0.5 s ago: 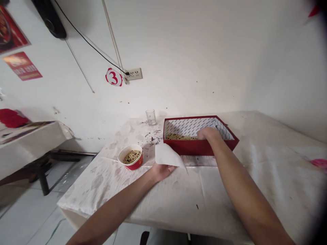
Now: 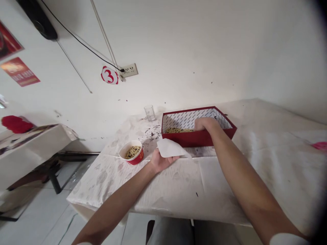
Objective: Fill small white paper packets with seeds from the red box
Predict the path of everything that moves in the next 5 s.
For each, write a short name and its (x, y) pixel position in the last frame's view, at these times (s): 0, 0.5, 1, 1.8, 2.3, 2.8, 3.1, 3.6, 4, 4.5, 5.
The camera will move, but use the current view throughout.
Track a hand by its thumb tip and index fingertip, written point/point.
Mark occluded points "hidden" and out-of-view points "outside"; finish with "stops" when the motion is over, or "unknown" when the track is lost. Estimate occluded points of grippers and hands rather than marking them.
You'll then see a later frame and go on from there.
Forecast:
white paper tissue: (171, 149) (173, 146) (171, 149) (167, 148) (168, 150) (173, 156) (173, 154) (174, 156) (171, 153) stops
left hand: (167, 144)/(172, 142) (171, 145)/(173, 142) (175, 148)/(175, 145) (173, 145)/(173, 142) (174, 146)/(174, 141) (178, 150)/(180, 149) (178, 150)/(178, 150) (176, 158)/(172, 155) (174, 147)/(175, 150) (172, 146)/(174, 146) (174, 147)/(175, 148)
right hand: (199, 134)/(198, 133) (171, 133)/(167, 135) (179, 145)/(176, 146) (175, 145)/(174, 144) (176, 147)/(177, 142) (180, 148)/(179, 144) (181, 148)/(182, 144) (182, 152)/(181, 149) (182, 150)/(179, 150) (184, 144)/(182, 142) (182, 148)/(179, 146)

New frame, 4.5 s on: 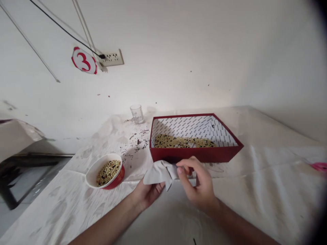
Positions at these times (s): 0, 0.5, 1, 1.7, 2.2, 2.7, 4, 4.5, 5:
white paper tissue: (161, 174) (162, 176) (161, 176) (162, 167) (158, 164) (166, 178) (158, 176) (154, 174) (151, 173)
left hand: (163, 166)/(166, 165) (166, 170)/(167, 170) (166, 171)/(168, 166) (168, 173)/(169, 166) (165, 170)/(168, 169) (158, 168)/(162, 171) (154, 163)/(160, 162) unknown
right hand: (181, 170)/(178, 167) (177, 175)/(173, 173) (175, 174)/(171, 172) (173, 172)/(171, 171) (157, 176)/(154, 175) (111, 163)/(113, 163) (179, 152)/(178, 152) (167, 139)/(173, 144) (152, 161)/(154, 163)

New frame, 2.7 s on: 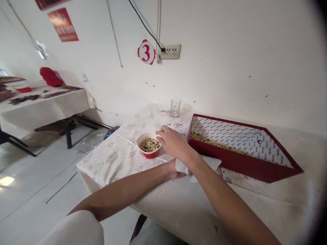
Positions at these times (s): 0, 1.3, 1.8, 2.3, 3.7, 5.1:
white paper tissue: (199, 166) (193, 161) (190, 158) (188, 156) hidden (185, 159)
left hand: (193, 155)/(196, 159) (192, 149)/(197, 151) unknown
right hand: (158, 136)/(157, 137) (213, 151)/(211, 151) (205, 135)/(209, 142) (197, 145)/(198, 147) (202, 153)/(199, 150) (229, 196)/(234, 192)

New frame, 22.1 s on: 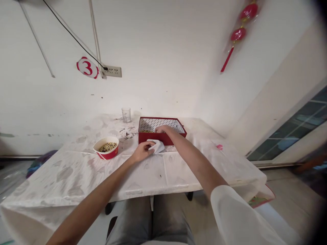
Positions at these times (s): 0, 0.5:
white paper tissue: (156, 146) (159, 155)
left hand: (156, 150)/(156, 147) (160, 159)/(156, 154)

